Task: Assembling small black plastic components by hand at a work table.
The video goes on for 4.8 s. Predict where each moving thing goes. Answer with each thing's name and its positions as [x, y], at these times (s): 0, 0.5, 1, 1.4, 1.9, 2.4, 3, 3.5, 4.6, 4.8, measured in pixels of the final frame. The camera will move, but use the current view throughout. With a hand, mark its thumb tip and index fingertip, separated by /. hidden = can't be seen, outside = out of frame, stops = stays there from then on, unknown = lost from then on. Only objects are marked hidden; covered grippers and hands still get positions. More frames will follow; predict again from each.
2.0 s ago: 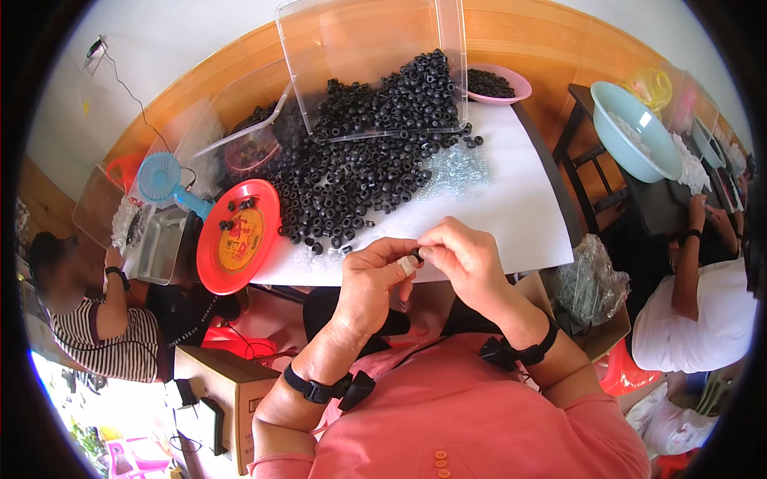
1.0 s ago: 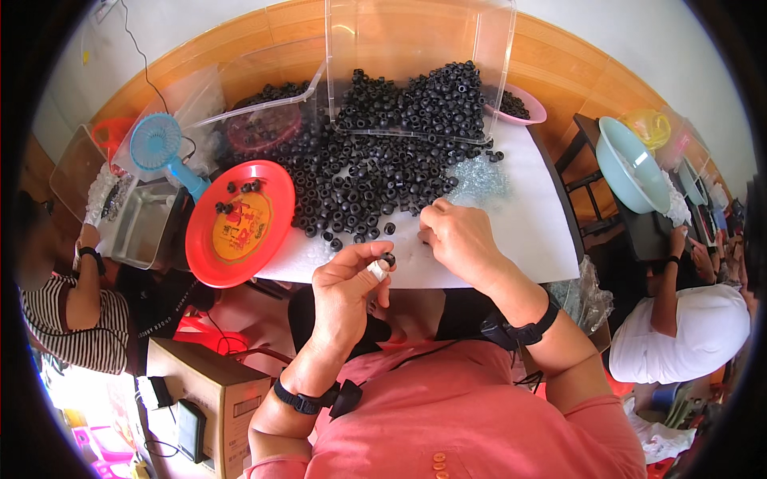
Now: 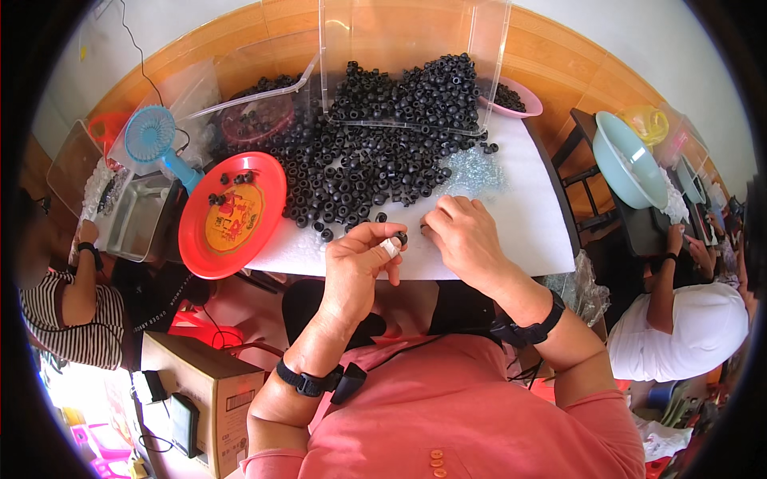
small black plastic ring: [400, 238] [401, 245] [410, 243] [406, 244] [402, 244] [401, 242] [399, 246] [404, 248] stops
right hand: [431, 231]/[433, 226] [430, 233]/[431, 230] [425, 237]/[434, 231] [413, 233]/[414, 232] [411, 233]/[416, 231] [411, 232]/[416, 233] [410, 238]/[412, 236] [417, 242]/[417, 239] [422, 250]/[424, 242] [418, 257]/[425, 248]

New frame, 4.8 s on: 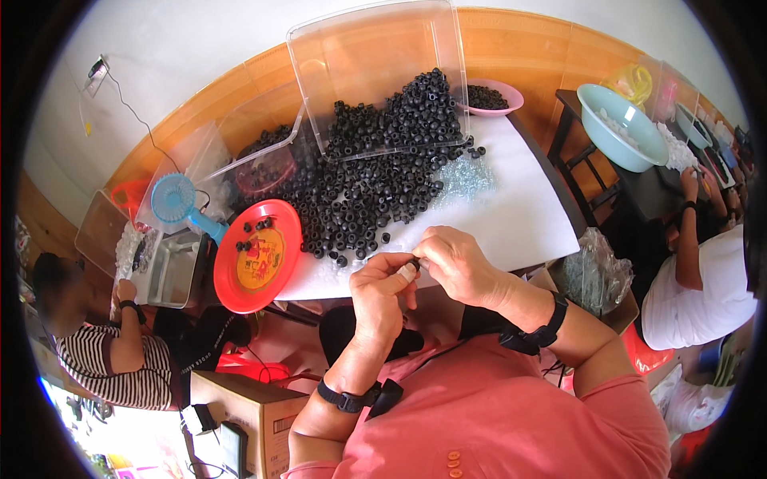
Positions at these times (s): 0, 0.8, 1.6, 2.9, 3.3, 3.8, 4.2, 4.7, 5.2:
left hand: [409, 264]/[411, 257] [406, 270]/[414, 272] [400, 282]/[408, 285] [441, 268]/[444, 237] [389, 280]/[395, 260] [373, 254]/[376, 239] [388, 250]/[391, 237] [409, 267]/[406, 253] [403, 275]/[402, 262]
right hand: [424, 267]/[426, 257] [409, 280]/[419, 260] [398, 296]/[411, 282] [479, 222]/[476, 207] [450, 224]/[449, 223] [452, 226]/[452, 226] [457, 238]/[455, 235] [414, 253]/[415, 246] [407, 261]/[410, 257]

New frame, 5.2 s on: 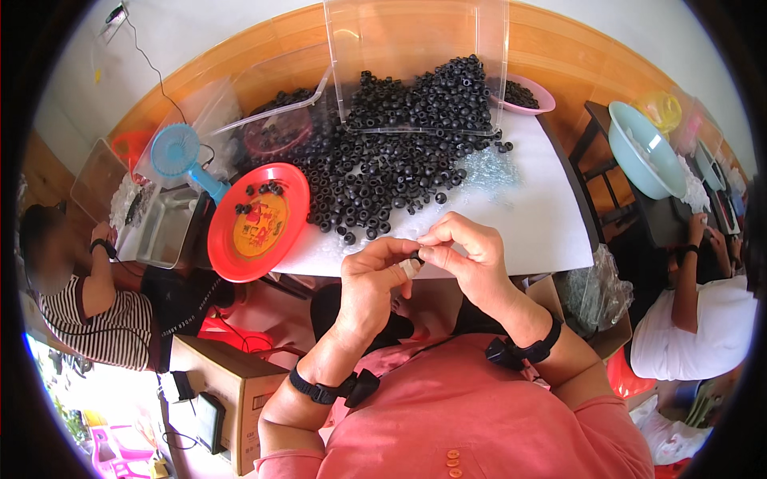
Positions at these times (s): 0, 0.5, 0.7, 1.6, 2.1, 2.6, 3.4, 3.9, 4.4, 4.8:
small black plastic ring: [416, 255] [390, 264] [376, 278] [413, 245] [419, 244] [424, 244] [422, 244] stops
left hand: [415, 261]/[415, 247] [392, 271]/[391, 258] [375, 281]/[376, 268] [406, 249]/[411, 235] [416, 246]/[420, 234] [422, 247]/[425, 238] [419, 248]/[419, 240] [418, 246]/[419, 241] [418, 254]/[419, 246] [418, 254]/[418, 247]
right hand: [423, 248]/[426, 244] [398, 263]/[400, 259] [392, 283]/[389, 270] [451, 238]/[447, 233] [464, 230]/[465, 227] [435, 234]/[444, 229] [427, 231]/[432, 229] [424, 237]/[432, 237] [420, 241]/[428, 240] [433, 247]/[435, 242]

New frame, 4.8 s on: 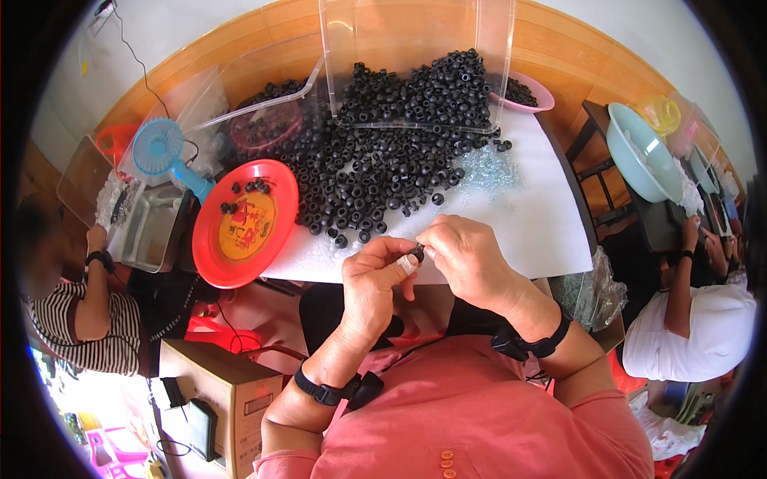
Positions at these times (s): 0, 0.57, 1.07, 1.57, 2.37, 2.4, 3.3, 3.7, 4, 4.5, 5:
left hand: [413, 257]/[413, 249] [416, 255]/[415, 249] [413, 254]/[414, 247] [415, 253]/[416, 248] [421, 252]/[424, 262] [422, 252]/[424, 264] [414, 255]/[421, 264] [416, 263]/[423, 267] [353, 236]/[358, 236] [374, 215]/[381, 196] [411, 205]/[436, 164]
right hand: [430, 251]/[432, 246] [433, 247]/[429, 244] [424, 248]/[431, 243] [426, 244]/[433, 242] [427, 260]/[439, 250] [426, 262]/[439, 252] [410, 269]/[428, 261] [411, 271]/[432, 269] [435, 263]/[454, 245] [437, 221]/[435, 216] [441, 229]/[441, 223]

